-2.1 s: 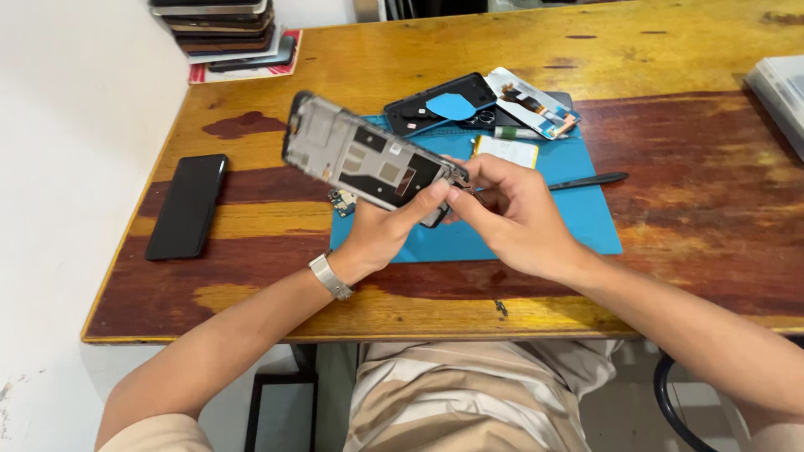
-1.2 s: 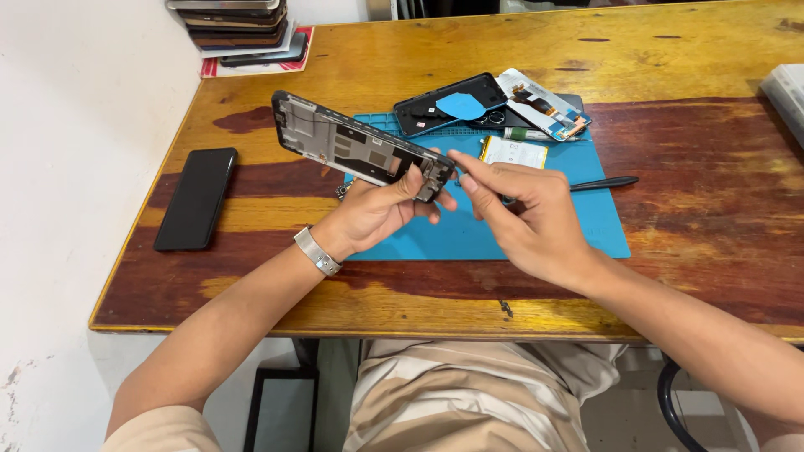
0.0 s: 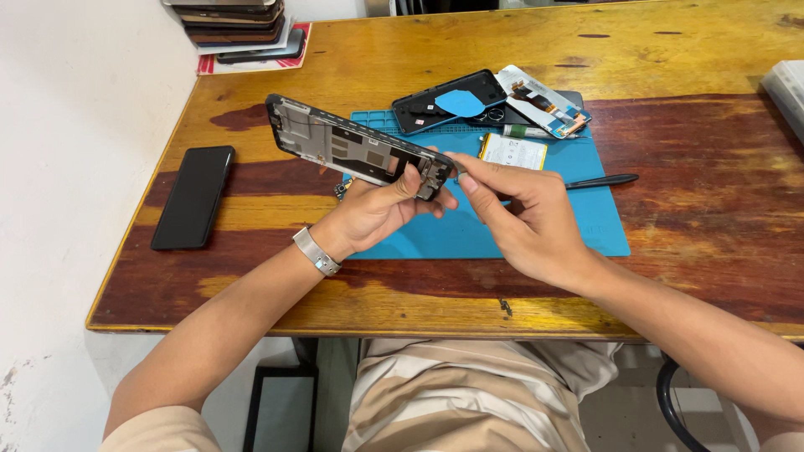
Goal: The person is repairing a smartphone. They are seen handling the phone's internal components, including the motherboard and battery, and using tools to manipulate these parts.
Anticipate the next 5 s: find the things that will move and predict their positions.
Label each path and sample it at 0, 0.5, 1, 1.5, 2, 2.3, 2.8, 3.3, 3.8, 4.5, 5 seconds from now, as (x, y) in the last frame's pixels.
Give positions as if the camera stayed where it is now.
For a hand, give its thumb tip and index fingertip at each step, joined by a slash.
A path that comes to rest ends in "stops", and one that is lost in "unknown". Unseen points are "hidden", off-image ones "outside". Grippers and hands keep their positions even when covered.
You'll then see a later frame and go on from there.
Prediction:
smartphone mid-frame chassis: (359, 148) (354, 150) (349, 156) (349, 153) (349, 154) (348, 155) (349, 162) (339, 160) (339, 163) stops
left hand: (409, 173)/(439, 154) (408, 171)/(437, 156) (405, 179)/(443, 177) (401, 181)/(442, 177) (404, 184)/(446, 177) (406, 181)/(441, 175) (417, 192)/(433, 194) (404, 189)/(430, 190) (407, 191)/(435, 190) (417, 197)/(434, 198) (414, 199)/(440, 199)
right hand: (466, 182)/(447, 153) (465, 189)/(449, 154) (464, 194)/(446, 161) (463, 196)/(445, 163) (463, 197)/(447, 167) (466, 195)/(448, 166) (463, 200)/(443, 177) (473, 197)/(453, 171) (468, 200)/(448, 174) stops

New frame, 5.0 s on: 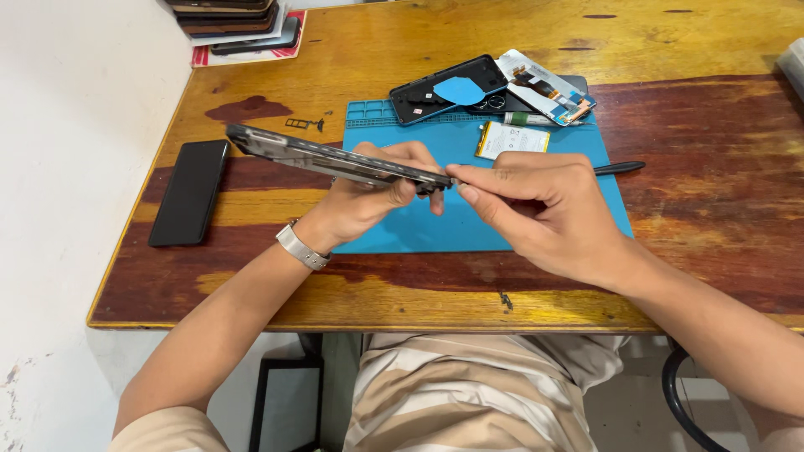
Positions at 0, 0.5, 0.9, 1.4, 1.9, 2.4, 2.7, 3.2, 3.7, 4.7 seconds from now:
smartphone mid-frame chassis: (338, 158) (332, 158) (336, 165) (343, 175) (344, 162) (355, 184) (348, 166) (350, 158) (342, 153) (345, 145)
left hand: (411, 194)/(439, 192) (406, 190)/(437, 183) (412, 191)/(441, 176) (423, 188)/(445, 167) (425, 185)/(443, 175) (432, 182)/(449, 157) (432, 176)/(442, 160) (433, 180)/(442, 173) (426, 173)/(442, 160) (420, 168)/(439, 154)
right hand: (469, 194)/(452, 170) (466, 194)/(450, 170) (467, 191)/(450, 166) (469, 185)/(454, 162) (468, 185)/(456, 165) (469, 177)/(457, 150) (468, 176)/(461, 147) (482, 162)/(480, 146) (475, 171)/(470, 153) (488, 176)/(458, 137)

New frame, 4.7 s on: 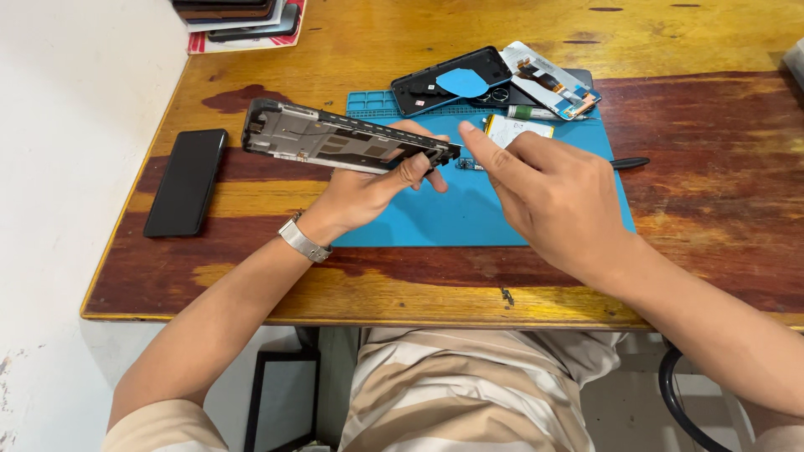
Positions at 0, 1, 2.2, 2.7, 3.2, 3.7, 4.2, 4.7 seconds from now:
smartphone mid-frame chassis: (348, 137) (392, 170) (403, 190) (377, 173) (347, 152) (339, 141) (330, 119) (350, 97)
thin metal blade tool: hidden (475, 170) (466, 180) (467, 176) (469, 163) (468, 158) (472, 155) (441, 195)
left hand: (425, 162)/(444, 148) (462, 210)/(466, 200) (465, 215)/(467, 201) (450, 201)/(457, 187) (431, 173)/(447, 161) (421, 168)/(436, 150) (410, 145)/(435, 128) (417, 130)/(423, 128)
right hand: (493, 171)/(464, 130) (476, 187)/(472, 158) (465, 192)/(464, 162) (470, 190)/(462, 157) (473, 178)/(466, 145) (477, 176)/(469, 142) (473, 168)/(472, 147) (453, 202)/(460, 188)

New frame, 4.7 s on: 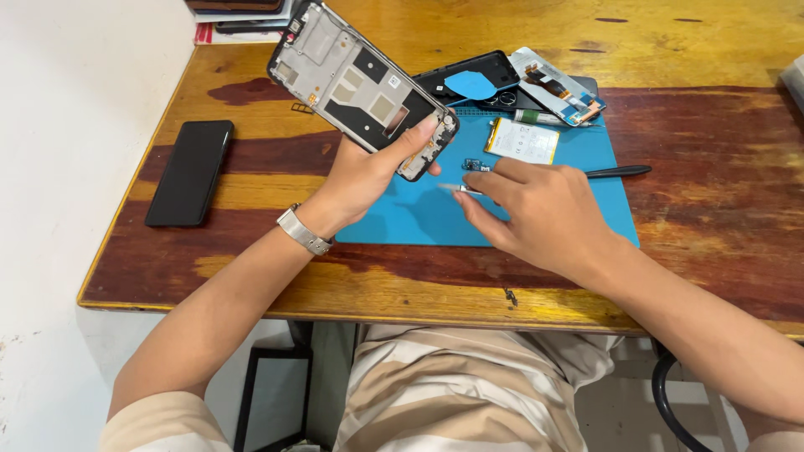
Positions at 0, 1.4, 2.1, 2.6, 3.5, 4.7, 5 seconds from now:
smartphone mid-frame chassis: (363, 90) (367, 110) (405, 135) (408, 134) (410, 125) (412, 129) (417, 133)
thin metal blade tool: (465, 190) (584, 215) stops
small blue circuit board: (475, 164) (475, 164) (514, 187) (509, 163) (503, 161) (527, 155) (544, 140)
left hand: (429, 126)/(434, 124) (426, 133)/(425, 92) (455, 167)/(451, 103) (463, 159)/(456, 114) (466, 153)/(463, 112) (452, 138)/(465, 124) (456, 145)/(467, 130)
right hand: (463, 199)/(470, 186) (489, 189)/(483, 168) (502, 202)/(500, 189) (504, 165)/(496, 165) (493, 166)/(487, 163) (505, 156)/(501, 154) (509, 160)/(510, 150)

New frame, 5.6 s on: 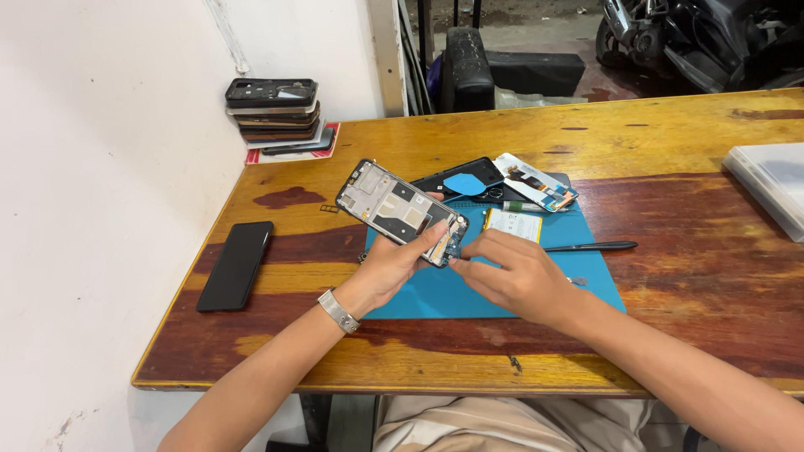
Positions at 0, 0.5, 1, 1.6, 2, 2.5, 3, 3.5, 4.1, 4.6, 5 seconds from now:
small blue circuit board: (454, 250) (452, 249) (451, 247) (450, 249) (455, 248) (458, 242) (464, 237) (463, 244) (463, 240) (453, 237) (456, 238)
left hand: (441, 227)/(440, 200) (440, 229)/(438, 202) (445, 234)/(440, 198) (444, 231)/(444, 194) (445, 233)/(446, 196) (447, 233)/(447, 199) (449, 239)/(445, 197) (453, 243)/(447, 201) (444, 230)/(440, 197) stops
right hand: (461, 271)/(456, 262) (457, 272)/(464, 267) (458, 280)/(451, 261) (455, 268)/(463, 240) (459, 266)/(462, 236) (473, 237)/(473, 239) (480, 228)/(478, 225) (470, 243)/(471, 226) (474, 247)/(472, 232) (468, 257)/(466, 245) (469, 254)/(461, 230)

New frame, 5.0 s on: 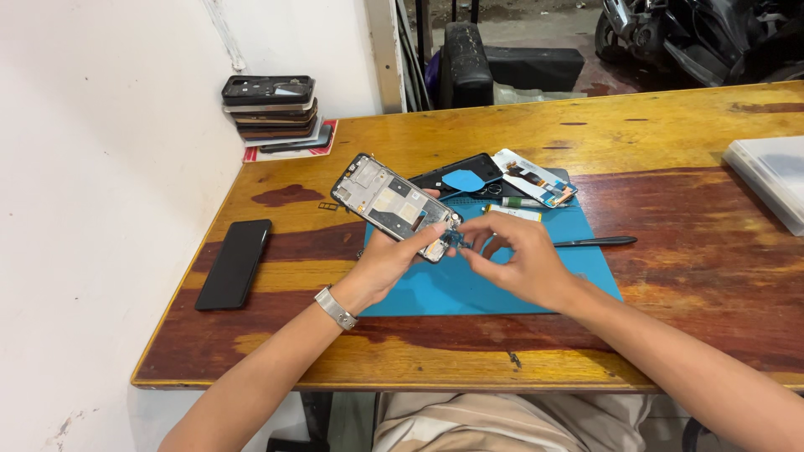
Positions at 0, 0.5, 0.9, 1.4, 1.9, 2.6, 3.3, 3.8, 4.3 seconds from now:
smartphone mid-frame chassis: (397, 207) (395, 207) (399, 210) (399, 211) (399, 212) (401, 212) (406, 217) (416, 223) (421, 224)
small blue circuit board: (454, 239) (461, 236) (459, 238) (458, 244) (463, 234) (452, 237) (449, 247) (451, 262) (453, 261)
left hand: (439, 227)/(436, 195) (437, 225)/(435, 196) (442, 230)/(441, 199) (442, 229)/(441, 199) (443, 230)/(442, 199) (438, 226)/(442, 200) (442, 229)/(449, 212) (448, 247)/(458, 222) (446, 251)/(458, 225)
right hand: (466, 254)/(459, 230) (465, 250)/(462, 233) (473, 236)/(469, 222) (470, 237)/(466, 229) (477, 222)/(471, 220) (470, 249)/(461, 237) (476, 254)/(463, 241) (476, 265)/(458, 250) (475, 260)/(460, 250)

